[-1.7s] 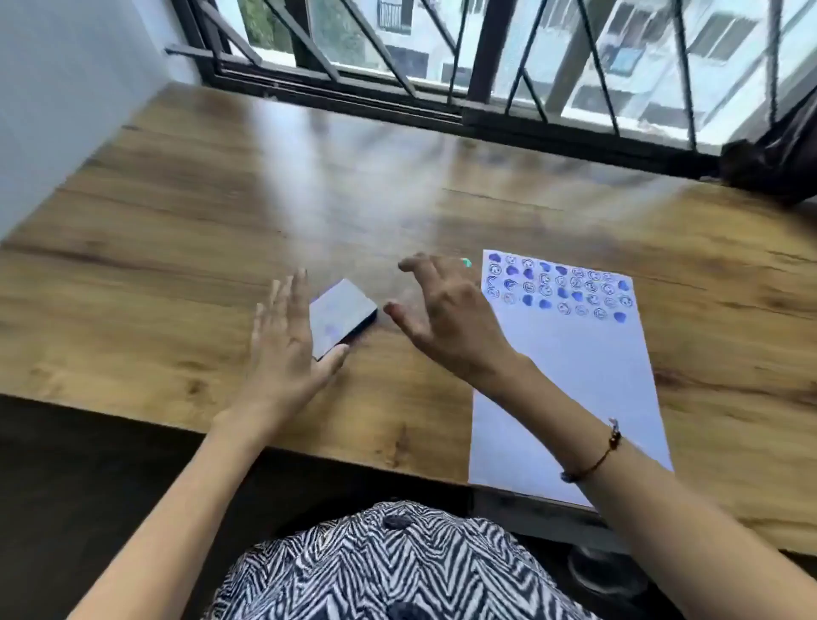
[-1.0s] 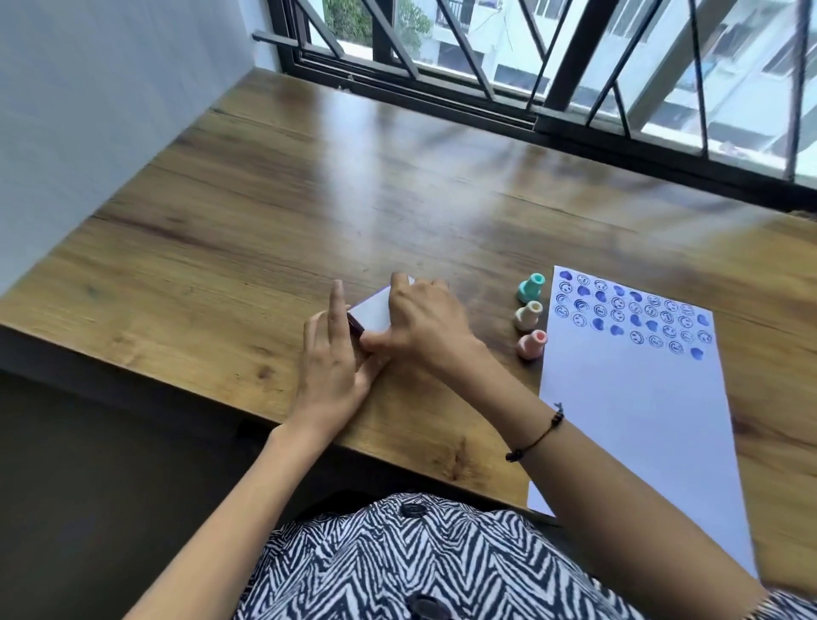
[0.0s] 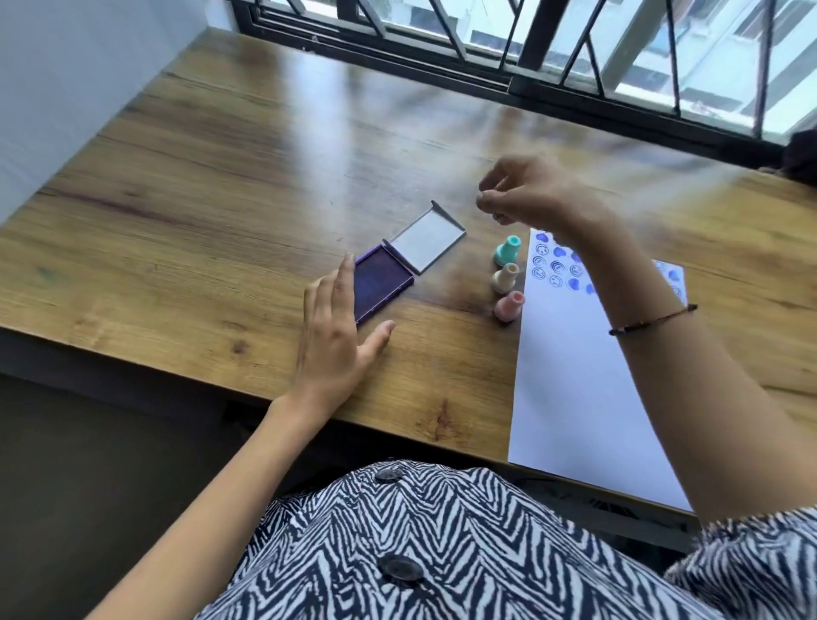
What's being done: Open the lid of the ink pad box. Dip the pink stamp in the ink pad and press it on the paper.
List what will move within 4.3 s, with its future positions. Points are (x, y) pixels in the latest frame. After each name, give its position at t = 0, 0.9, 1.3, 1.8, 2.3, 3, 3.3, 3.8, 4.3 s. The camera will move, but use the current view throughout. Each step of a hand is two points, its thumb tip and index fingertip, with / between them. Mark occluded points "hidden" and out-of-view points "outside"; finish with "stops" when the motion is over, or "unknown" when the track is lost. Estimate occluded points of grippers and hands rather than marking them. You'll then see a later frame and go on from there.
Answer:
pink stamp: (509, 307) (428, 311) (392, 292) hidden hidden hidden (510, 275) (583, 325) (541, 306)
pink stamp cap: hidden (417, 309) (352, 310) (345, 308) (353, 311) (357, 313) (396, 315) (554, 358) (553, 360)
left hand: (390, 320)/(345, 255) (419, 319)/(421, 295) (354, 310)/(357, 304) (352, 313)/(353, 301) (362, 315)/(361, 302) (366, 318)/(366, 306) (406, 324)/(407, 312) (556, 366)/(555, 345) (554, 363)/(550, 347)
right hand: (480, 200)/(482, 195) (424, 304)/(429, 308) (384, 287)/(383, 289) (366, 278)/(359, 274) (371, 271)/(356, 277) (369, 281)/(361, 278) (500, 271)/(505, 262) (577, 322)/(583, 314) (545, 301)/(542, 294)

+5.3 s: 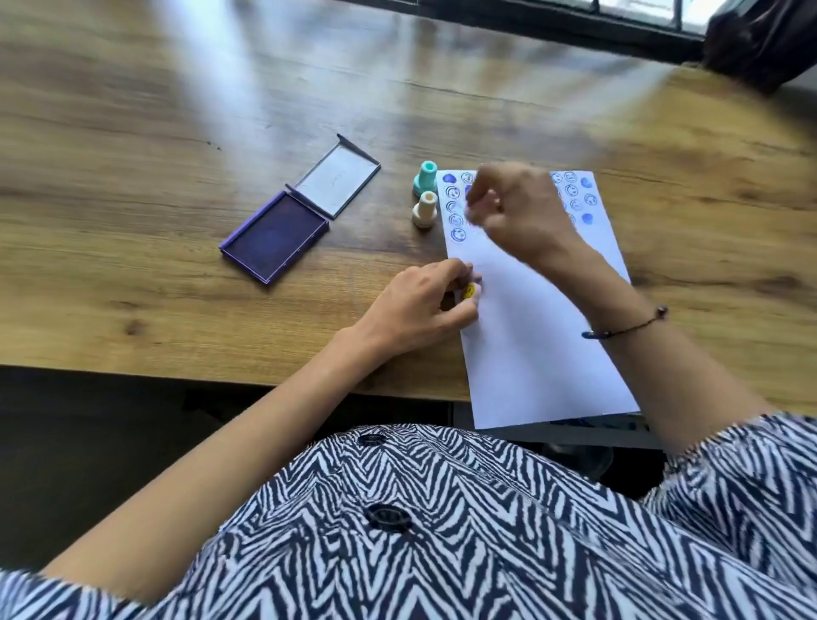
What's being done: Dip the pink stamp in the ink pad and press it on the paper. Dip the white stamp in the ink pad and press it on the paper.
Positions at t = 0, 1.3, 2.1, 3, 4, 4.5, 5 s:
pink stamp: hidden (458, 227) (431, 244) stops
white stamp: (425, 210) (425, 210) (413, 218) (247, 215) (416, 215) (490, 216) (484, 228)
pink stamp cap: (471, 290) (441, 231) hidden hidden hidden hidden hidden
white stamp cap: hidden hidden hidden (189, 234) (208, 239) (487, 296) (489, 298)
left hand: (473, 292)/(466, 282) (437, 238)/(438, 224) (379, 223)/(379, 207) (195, 235)/(203, 239) (205, 231)/(221, 241) (484, 302)/(482, 284) (493, 293)/(479, 286)
right hand: (478, 206)/(469, 201) (442, 226)/(450, 222) (410, 196)/(417, 189) (255, 199)/(240, 200) (252, 226)/(247, 232) (479, 217)/(481, 207) (487, 224)/(481, 215)

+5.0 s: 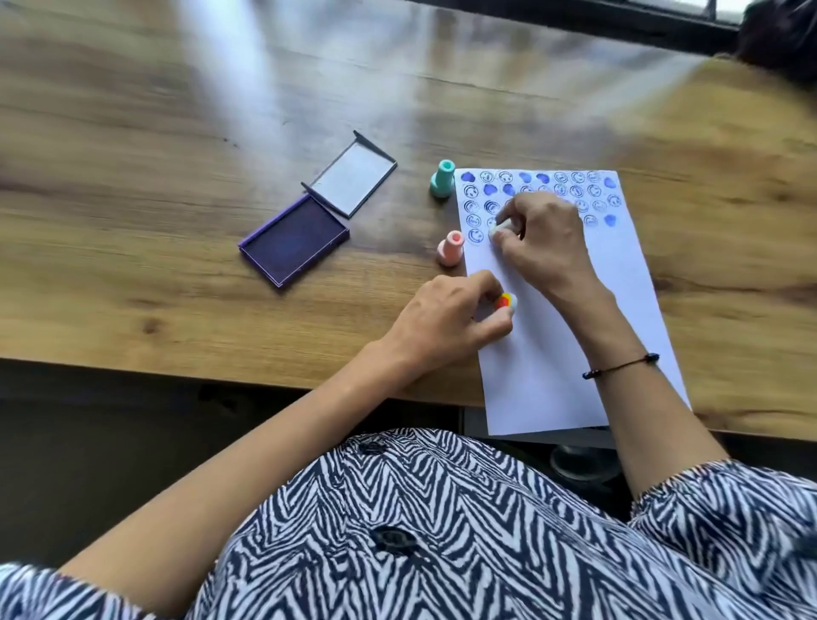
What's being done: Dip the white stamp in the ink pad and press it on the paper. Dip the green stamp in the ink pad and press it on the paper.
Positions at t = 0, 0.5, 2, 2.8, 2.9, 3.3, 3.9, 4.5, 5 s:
white stamp: (503, 230) (495, 231) (519, 258) (417, 208) (418, 211) (419, 225) stops
green stamp: (442, 179) (442, 179) (442, 179) (442, 179) (442, 179) (442, 179) (330, 206) (282, 235) (290, 218)
white stamp cap: (507, 303) (505, 302) (493, 258) hidden hidden hidden hidden hidden hidden
green stamp cap: hidden hidden hidden hidden hidden hidden (312, 210) (232, 251) (254, 241)
left hand: (511, 298)/(497, 290) (510, 297)/(495, 291) (496, 259)/(506, 255) (393, 223)/(395, 214) (386, 223)/(389, 213) (385, 216)/(390, 208) (314, 215)/(316, 206) (235, 254)/(238, 247) (257, 244)/(260, 237)
right hand: (506, 226)/(500, 216) (501, 225)/(499, 219) (505, 255)/(512, 241) (417, 194)/(414, 181) (415, 208)/(411, 197) (426, 159)/(453, 146) (333, 204)/(322, 199) (289, 225)/(275, 220) (288, 216)/(273, 210)

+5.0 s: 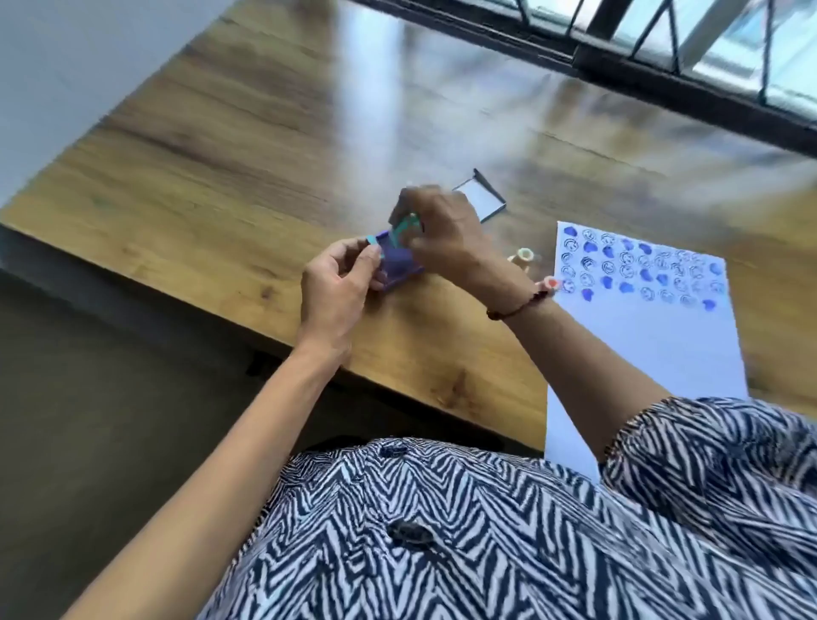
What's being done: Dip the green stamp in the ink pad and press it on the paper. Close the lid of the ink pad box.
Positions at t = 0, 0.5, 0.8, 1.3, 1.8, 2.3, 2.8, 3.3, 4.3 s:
white ink pad lid: (480, 197) (480, 197) (480, 197) (480, 197) (480, 197) (480, 197) (480, 197) (480, 197) (464, 144)
green stamp: (405, 230) (629, 291) (620, 293) (609, 292) (615, 291) (683, 293) (619, 278) (540, 209) hidden
green stamp cap: (373, 242) (619, 360) (611, 362) (609, 359) (610, 362) (608, 329) (592, 275) (523, 215) hidden
left hand: (374, 245)/(379, 240) (620, 362)/(615, 346) (614, 362)/(600, 350) (616, 358)/(603, 345) (617, 361)/(599, 348) (609, 336)/(608, 327) (587, 282)/(599, 280) (503, 225)/(508, 219) (474, 183)/(434, 121)
right hand: (406, 227)/(393, 220) (619, 291)/(623, 283) (623, 291)/(619, 285) (622, 286)/(621, 281) (613, 293)/(610, 283) (675, 289)/(685, 281) (609, 276)/(617, 262) (530, 210)/(529, 195) (496, 119)/(461, 171)

